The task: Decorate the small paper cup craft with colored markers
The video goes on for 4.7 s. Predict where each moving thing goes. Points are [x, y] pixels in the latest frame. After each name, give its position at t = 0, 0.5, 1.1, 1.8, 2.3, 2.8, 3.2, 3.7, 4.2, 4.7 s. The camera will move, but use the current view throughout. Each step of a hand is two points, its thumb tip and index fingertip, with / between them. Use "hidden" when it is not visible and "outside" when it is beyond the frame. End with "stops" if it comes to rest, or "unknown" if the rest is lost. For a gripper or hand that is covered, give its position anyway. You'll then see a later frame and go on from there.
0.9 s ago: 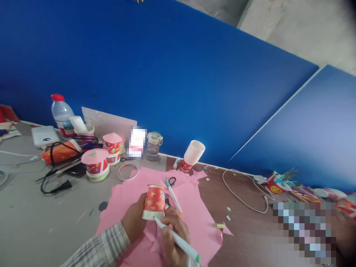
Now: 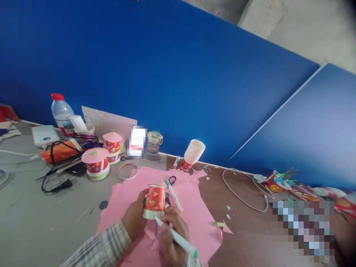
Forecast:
white marker with green end: [176, 237] [178, 233] [177, 234] [180, 230] [181, 229] [183, 229] [182, 229] [181, 230] [178, 231] [182, 228]
right hand: [164, 222]/[160, 226] [167, 220]/[162, 224] [166, 221]/[161, 225] [170, 219]/[163, 220] [172, 219]/[164, 221] [174, 218]/[165, 220] [173, 217]/[165, 221] [171, 220]/[163, 224] [168, 222]/[161, 225] [174, 218]/[165, 220]

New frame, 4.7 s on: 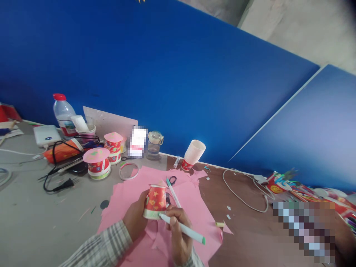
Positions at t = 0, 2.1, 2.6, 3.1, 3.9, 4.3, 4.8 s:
white marker with green end: [182, 228] [172, 229] [168, 228] [164, 230] [171, 235] [182, 232] [181, 233]
right hand: [175, 218]/[165, 219] [159, 211]/[168, 198] [163, 211]/[164, 201] [159, 212]/[156, 203] [161, 224]/[161, 210] [178, 226]/[164, 208] [177, 230]/[163, 219]

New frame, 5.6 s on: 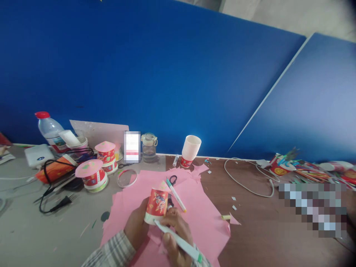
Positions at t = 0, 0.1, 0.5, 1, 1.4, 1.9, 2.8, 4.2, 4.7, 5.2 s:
white marker with green end: [179, 240] [178, 240] [174, 241] [179, 235] [175, 238] [176, 238] [180, 235] [181, 232] [184, 228] [185, 227]
right hand: [169, 236]/[161, 226] [168, 236]/[160, 228] [162, 239]/[156, 232] [169, 229]/[161, 225] [164, 230]/[158, 231] [166, 232]/[159, 231] [170, 227]/[162, 227] [173, 222]/[164, 228] [176, 219]/[166, 224] unknown

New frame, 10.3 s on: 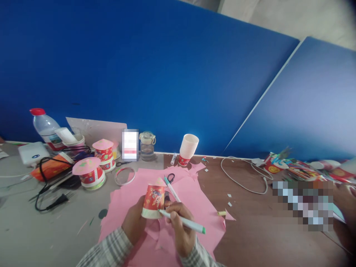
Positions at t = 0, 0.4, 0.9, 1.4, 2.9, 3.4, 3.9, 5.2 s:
white marker with green end: [182, 220] [181, 222] [181, 221] [182, 223] [180, 222] [182, 224] [183, 218] [188, 213]
right hand: [174, 211]/[166, 215] [173, 213]/[165, 216] [174, 213]/[165, 216] [174, 214]/[165, 222] [172, 214]/[163, 216] [172, 213]/[165, 222] [174, 208]/[167, 212] [181, 204]/[174, 200]

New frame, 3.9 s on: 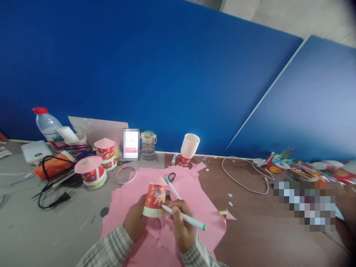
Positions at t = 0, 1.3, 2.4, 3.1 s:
red patterned paper cup craft with pink cone top: [155, 200] [155, 199] [150, 188] [152, 189]
white marker with green end: [184, 217] [189, 212] [188, 193] [179, 193]
left hand: [151, 207]/[155, 198] [150, 206]/[154, 198] [149, 200]/[149, 192] [147, 200]/[149, 191]
right hand: [175, 207]/[168, 211] [182, 202]/[175, 199] [184, 194]/[184, 178] [176, 194]/[174, 180]

